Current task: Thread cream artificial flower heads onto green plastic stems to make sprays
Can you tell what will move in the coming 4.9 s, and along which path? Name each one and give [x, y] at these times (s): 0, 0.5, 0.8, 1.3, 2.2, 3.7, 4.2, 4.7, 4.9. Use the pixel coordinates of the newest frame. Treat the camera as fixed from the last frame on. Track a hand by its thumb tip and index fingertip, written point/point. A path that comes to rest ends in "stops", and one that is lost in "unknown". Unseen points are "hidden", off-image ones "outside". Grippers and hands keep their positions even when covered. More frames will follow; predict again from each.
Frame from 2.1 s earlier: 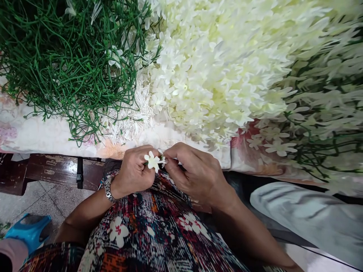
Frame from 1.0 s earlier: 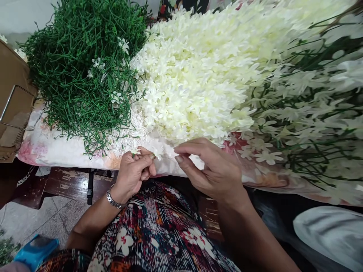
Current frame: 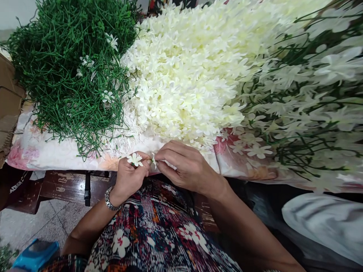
left hand: [150, 160]/[151, 164] [147, 164]/[152, 166] [150, 164]/[153, 166] [151, 161]/[148, 171] [148, 162]/[150, 164] [147, 169]/[156, 161] [131, 158]/[137, 153] [110, 160]/[114, 151] [111, 158]/[114, 151]
right hand: [160, 161]/[157, 164] [159, 162]/[156, 166] [161, 162]/[157, 164] [163, 169]/[157, 165] [158, 163]/[153, 163] unknown

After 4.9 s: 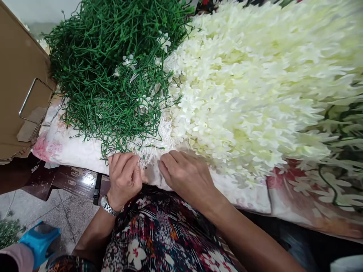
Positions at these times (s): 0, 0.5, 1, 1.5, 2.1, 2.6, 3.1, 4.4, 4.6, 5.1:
forked green plastic stem: hidden hidden [152, 145] [162, 138] [178, 156] [185, 161] [176, 185] [180, 178] [197, 181] [241, 180]
left hand: [136, 167]/[141, 159] [137, 154]/[138, 155] [141, 155]/[139, 152] [138, 135]/[141, 126] [161, 169]/[165, 158] [185, 158]/[194, 160] [190, 192]/[195, 189] [190, 179]/[195, 181] [206, 182]/[214, 183] [225, 175]/[233, 175]
right hand: [166, 161]/[167, 167] [171, 164]/[174, 171] [166, 149]/[165, 147] [176, 145]/[174, 147] [191, 165]/[190, 163] [202, 173]/[202, 161] [184, 195]/[184, 202] [255, 193]/[254, 191] [278, 196]/[278, 192] [261, 191]/[253, 184]

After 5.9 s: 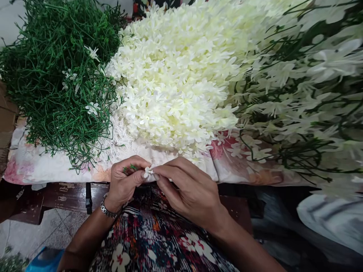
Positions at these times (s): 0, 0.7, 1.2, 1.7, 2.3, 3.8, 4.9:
forked green plastic stem: [132, 168] [134, 176] [133, 173] [133, 173] [136, 174] [146, 180] [146, 179]
cream artificial flower head: [149, 173] [149, 175] [149, 173] [150, 174] [159, 176] [154, 172] [152, 171]
left hand: [148, 174]/[149, 168] [147, 175]/[153, 171] [147, 174]/[147, 172] [149, 175]/[149, 175] [145, 173]/[155, 170] [145, 176]/[151, 179] [143, 174]/[150, 177]

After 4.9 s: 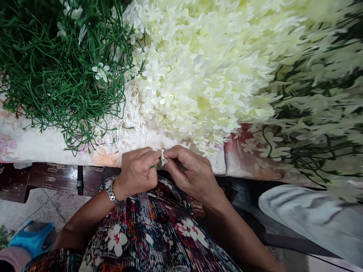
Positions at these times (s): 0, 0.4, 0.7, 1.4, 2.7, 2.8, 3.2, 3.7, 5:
forked green plastic stem: [155, 166] [147, 165] [149, 164] [145, 160] [156, 172] [145, 173] [117, 165] [119, 160] [134, 179]
cream artificial flower head: [163, 158] [163, 159] [162, 160] hidden [169, 193] [160, 193] [133, 181] [139, 174] [156, 183]
cream artificial flower head: hidden hidden hidden hidden [176, 165] [166, 167] [135, 159] [133, 151] [155, 160]
left hand: [152, 161]/[159, 165] [152, 162]/[159, 166] [149, 163]/[154, 171] [149, 157]/[159, 150] [168, 165]/[177, 167] [160, 166]/[165, 170] [130, 158]/[133, 161] [133, 153]/[134, 154] [149, 169]/[154, 164]
right hand: [166, 161]/[165, 161] [170, 167]/[166, 164] [169, 167]/[162, 165] [168, 174]/[163, 169] [182, 169]/[184, 167] [174, 168]/[174, 165] [156, 143]/[149, 142] [155, 162]/[152, 161] [160, 162]/[159, 162]

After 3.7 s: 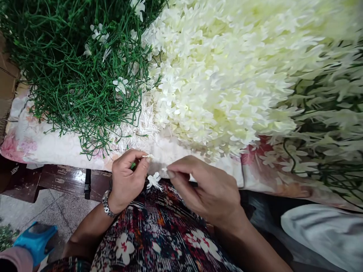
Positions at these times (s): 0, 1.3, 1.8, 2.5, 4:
forked green plastic stem: [134, 165] [150, 185] [148, 178] [144, 169] hidden
cream artificial flower head: [154, 181] [173, 191] [171, 191] [167, 190] hidden
cream artificial flower head: [148, 157] [171, 168] [170, 171] [166, 172] [186, 182]
left hand: [148, 160]/[149, 161] [165, 177]/[171, 172] [164, 173]/[173, 170] [163, 170]/[167, 170] [175, 180]/[187, 143]
right hand: [171, 170]/[168, 168] [176, 170]/[174, 170] [175, 172]/[174, 174] [171, 176]/[171, 173] [191, 180]/[191, 183]

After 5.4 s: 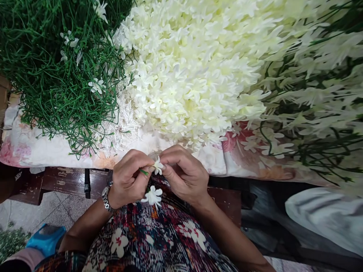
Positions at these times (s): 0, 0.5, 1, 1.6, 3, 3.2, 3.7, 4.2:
forked green plastic stem: [144, 172] [140, 169] [150, 166] hidden [154, 162] [154, 160] [152, 159] [150, 156]
cream artificial flower head: [153, 196] [141, 203] [148, 200] [160, 196] [163, 192] [166, 188] [161, 188] [161, 189]
cream artificial flower head: [158, 166] [158, 165] [161, 167] [161, 166] [161, 161] [161, 160] [157, 158] [154, 155]
left hand: [151, 168]/[156, 165] [148, 168]/[157, 164] [149, 167]/[162, 161] [154, 170]/[161, 161] [152, 161]/[157, 160] [152, 161]/[156, 157] [149, 158]/[154, 159] [149, 157]/[152, 158]
right hand: [161, 167]/[160, 166] [160, 166]/[160, 167] [166, 170]/[165, 170] [167, 170]/[164, 171] [168, 165]/[165, 164] [167, 163]/[165, 163] [163, 160]/[161, 161] [159, 157]/[158, 158]

